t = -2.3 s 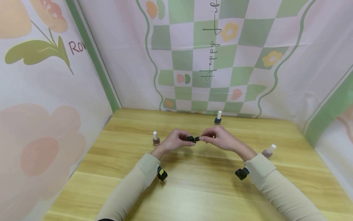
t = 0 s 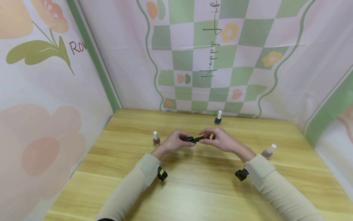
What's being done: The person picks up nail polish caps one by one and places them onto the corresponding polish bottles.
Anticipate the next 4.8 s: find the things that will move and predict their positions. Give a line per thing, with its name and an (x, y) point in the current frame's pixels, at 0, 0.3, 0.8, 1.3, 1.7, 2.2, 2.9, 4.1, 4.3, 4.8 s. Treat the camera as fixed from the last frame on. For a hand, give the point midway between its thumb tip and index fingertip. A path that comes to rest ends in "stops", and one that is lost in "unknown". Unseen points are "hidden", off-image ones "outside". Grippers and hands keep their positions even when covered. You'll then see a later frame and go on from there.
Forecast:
black nail polish bottle: (191, 140) (192, 141) (193, 141) (193, 139) (193, 141) (193, 142) (194, 142) (197, 139) (197, 138) (196, 134)
black nail polish cap: (199, 139) (199, 140) (200, 140) (200, 138) (200, 139) (200, 140) (200, 140) (200, 133) (199, 132) (198, 128)
left hand: (202, 144) (202, 144) (204, 144) (203, 142) (203, 143) (204, 144) (204, 144) (205, 140) (204, 139) (203, 135)
right hand: (207, 139) (209, 142) (208, 139) (209, 140) (210, 141) (210, 139) (210, 139) (208, 134) (207, 133) (206, 128)

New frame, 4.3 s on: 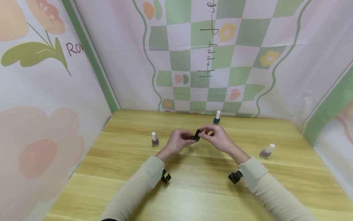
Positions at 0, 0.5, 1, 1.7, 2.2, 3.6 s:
black nail polish bottle: (196, 138) (194, 134) (192, 131) (191, 126) (190, 120) (185, 123)
black nail polish cap: (197, 132) (196, 128) (195, 125) (193, 120) (192, 114) (186, 118)
left hand: (203, 139) (201, 135) (199, 131) (198, 126) (197, 120) (191, 123)
right hand: (206, 133) (205, 129) (203, 125) (201, 119) (200, 114) (194, 117)

